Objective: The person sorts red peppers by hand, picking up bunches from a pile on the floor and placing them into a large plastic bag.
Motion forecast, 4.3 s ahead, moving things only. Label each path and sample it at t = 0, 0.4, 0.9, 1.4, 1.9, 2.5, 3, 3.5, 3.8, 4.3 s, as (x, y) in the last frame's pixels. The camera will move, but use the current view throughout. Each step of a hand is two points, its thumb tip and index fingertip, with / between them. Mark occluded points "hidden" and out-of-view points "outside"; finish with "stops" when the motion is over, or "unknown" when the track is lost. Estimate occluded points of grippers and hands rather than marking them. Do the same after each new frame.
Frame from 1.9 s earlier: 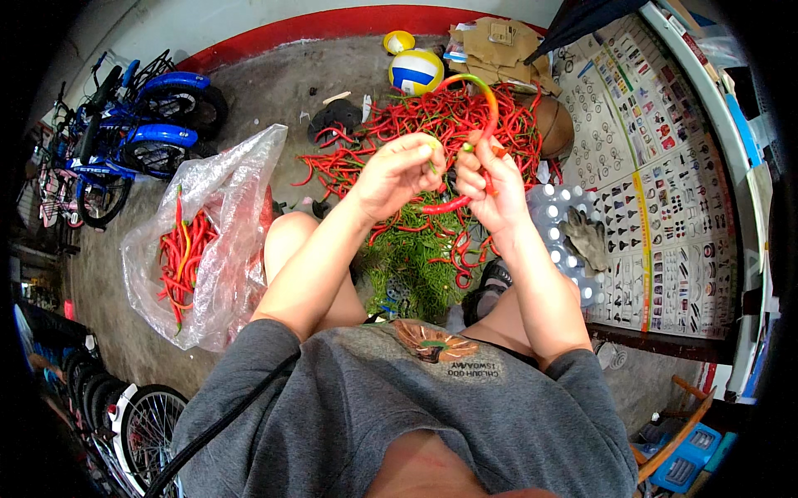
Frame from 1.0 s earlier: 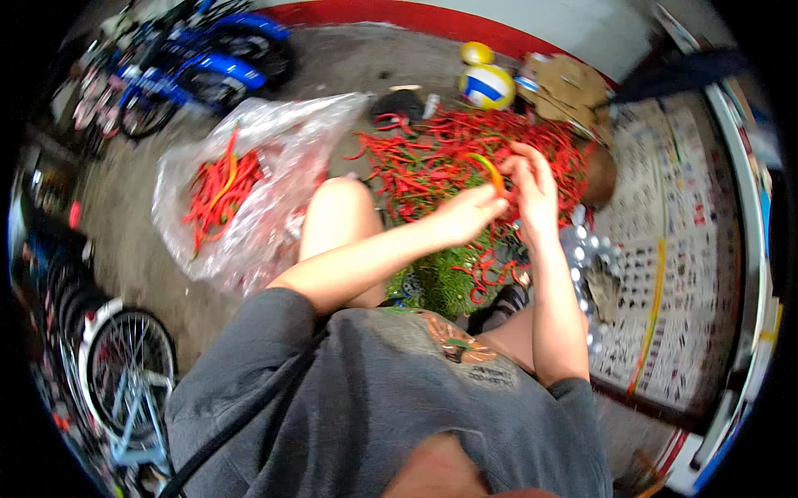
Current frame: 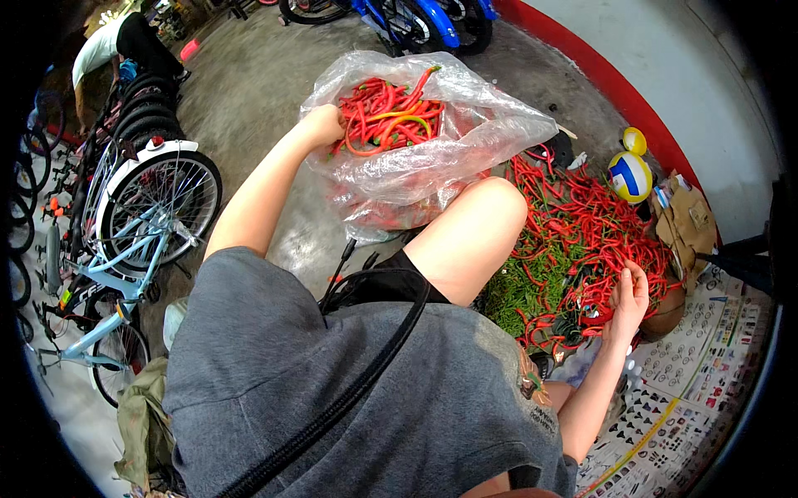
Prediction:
long red pepper: hidden (328, 61) (490, 148) (615, 261) (605, 269) (604, 253) (381, 84) hidden hidden hidden
long red pepper: hidden hidden hidden hidden hidden hidden hidden (611, 304) (595, 319) (594, 306)
left hand: (341, 134)/(335, 130) (311, 67)/(299, 65) (586, 271)/(599, 267) (600, 249)/(593, 235) (591, 252)/(588, 247) (596, 295)/(594, 297) (381, 91)/(367, 82) (621, 302)/(627, 296) (623, 306)/(625, 297) (627, 297)/(626, 287)
right hand: (628, 270)/(627, 261) (627, 271)/(624, 264) (590, 274)/(609, 249) (620, 278)/(623, 277) (611, 281)/(616, 278) (606, 268)/(606, 262) (632, 276)/(635, 266) (652, 274)/(655, 261) (647, 272)/(656, 264) (668, 280)/(666, 274)

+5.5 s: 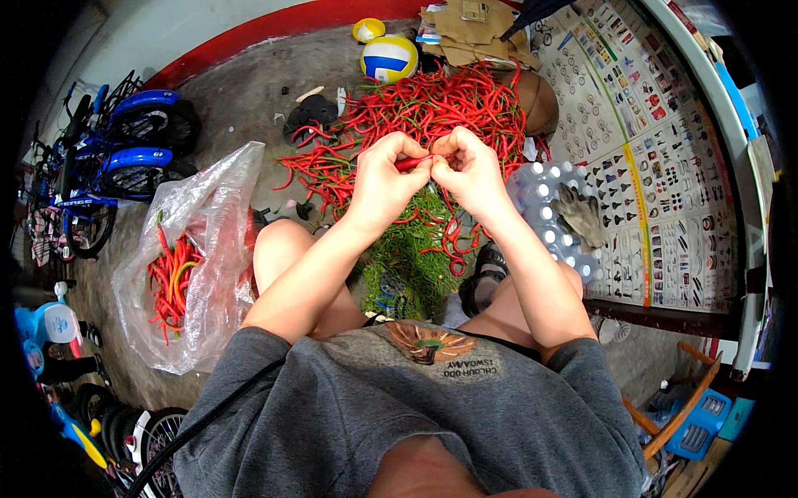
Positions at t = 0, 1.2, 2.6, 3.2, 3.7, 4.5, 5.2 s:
bunch of red and green peppers: hidden hidden hidden hidden (334, 187) (371, 164) (401, 123)
left hand: (427, 164)/(419, 157) (174, 290)/(172, 269) (116, 235)/(108, 225) (176, 133)/(171, 122) (328, 194)/(321, 193) (369, 150)/(368, 149) (421, 115)/(406, 104)
right hand: (430, 165)/(437, 157) (439, 155)/(439, 135) (473, 151)/(472, 145) (479, 155)/(483, 149) (536, 197)/(536, 190) (522, 212)/(527, 196) (439, 137)/(449, 130)

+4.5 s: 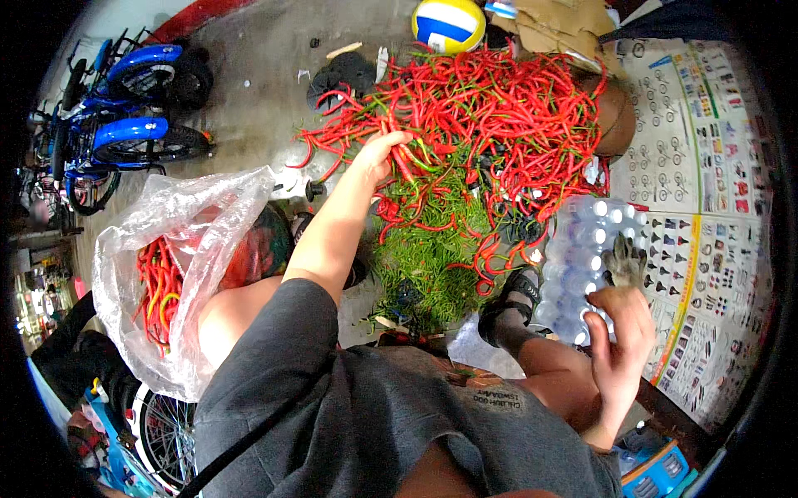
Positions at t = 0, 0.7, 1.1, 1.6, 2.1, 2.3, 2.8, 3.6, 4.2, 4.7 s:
bunch of red and green peppers: (405, 152) (467, 159) (445, 182) (422, 168) (441, 175) (457, 200) (513, 176) (496, 163) (423, 160) (444, 189)
left hand: (405, 136)/(404, 134) (502, 159)/(482, 131) (479, 175)/(455, 148) (450, 157)/(429, 112) (470, 150)/(454, 116) (488, 169)/(491, 161) (504, 227)/(497, 166) (466, 203)/(461, 147) (420, 111)/(435, 108) (449, 137)/(465, 152)
right hand: (586, 318)/(599, 303) (521, 202)/(534, 185) (512, 206)/(523, 198) (504, 216)/(484, 205) (511, 237)/(505, 225) (515, 259)/(504, 253) (565, 216)/(577, 193) (543, 203)/(560, 211) (590, 174)/(574, 164) (487, 230)/(502, 217)

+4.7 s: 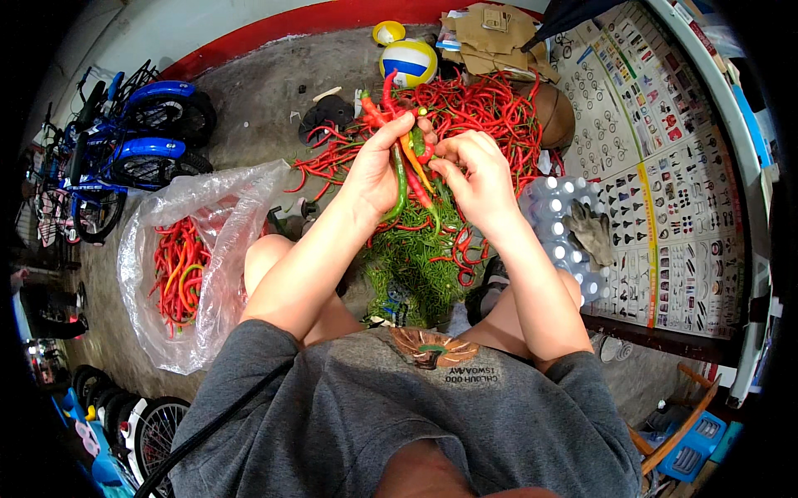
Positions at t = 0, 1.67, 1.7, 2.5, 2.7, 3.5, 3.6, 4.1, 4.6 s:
bunch of red and green peppers: (407, 149) (382, 146) (383, 146) (379, 147) (367, 139) (397, 149) (399, 151) (388, 142) (397, 150)
left hand: (404, 114)/(416, 123) (377, 99)/(405, 102) (377, 98)/(405, 102) (381, 94)/(389, 109) (359, 91)/(368, 100) (385, 105)/(405, 115) (387, 107)/(402, 114) (375, 98)/(386, 104) (388, 103)/(403, 113)
right hand: (437, 168)/(443, 154) (432, 180)/(435, 169) (430, 182)/(433, 170) (414, 211)/(413, 204) (411, 193)/(409, 188) (423, 183)/(434, 167) (427, 179)/(437, 167) (431, 187)/(437, 179) (433, 200)/(434, 183)

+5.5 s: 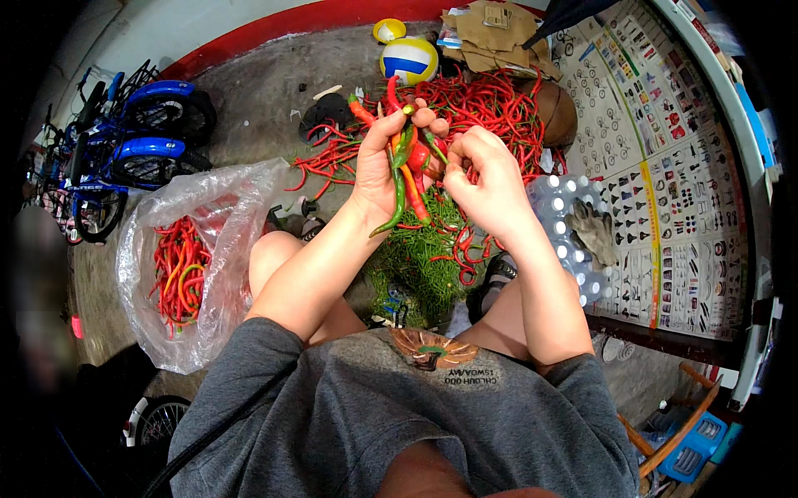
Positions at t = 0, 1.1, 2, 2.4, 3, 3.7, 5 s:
bunch of red and green peppers: (407, 152) (399, 150) (426, 162) (435, 169) (428, 160) (113, 260) hidden
left hand: (396, 113)/(417, 105) (406, 107)/(419, 111) (418, 149)/(442, 136) (459, 173)/(459, 156) (463, 181)/(460, 129) (135, 267)/(122, 237) (327, 142)/(331, 127)
right hand: (450, 169)/(457, 164) (454, 153)/(452, 151) (455, 149)/(445, 120) (469, 138)/(439, 123) (475, 155)/(460, 140) (505, 139)/(503, 134) (579, 222)/(582, 213)

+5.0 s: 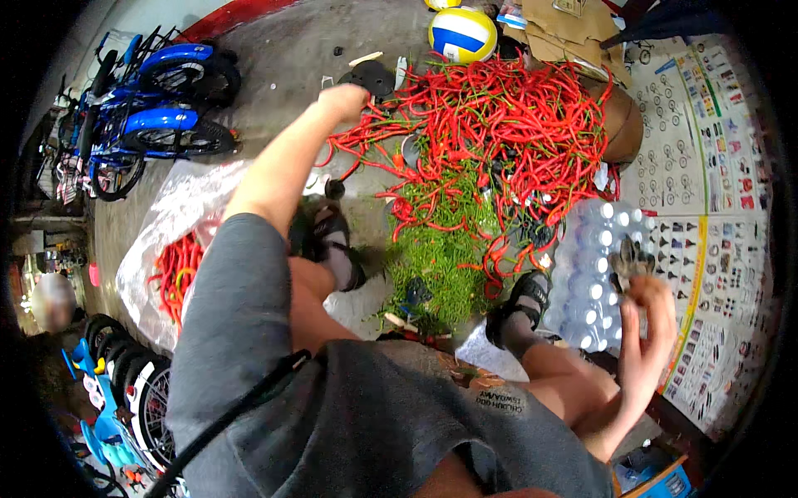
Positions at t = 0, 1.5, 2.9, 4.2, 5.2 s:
bunch of long red peppers with a green one: (362, 131) (371, 150) (479, 198) (498, 183) (489, 167)
left hand: (356, 123)/(362, 105) (367, 155)/(368, 146) (503, 223)/(513, 180) (526, 194)/(529, 174) (484, 219)/(499, 181)
right hand: (629, 306)/(635, 295) (591, 280)/(600, 268) (543, 148)/(539, 165) (538, 197)/(547, 183) (541, 186)/(533, 180)

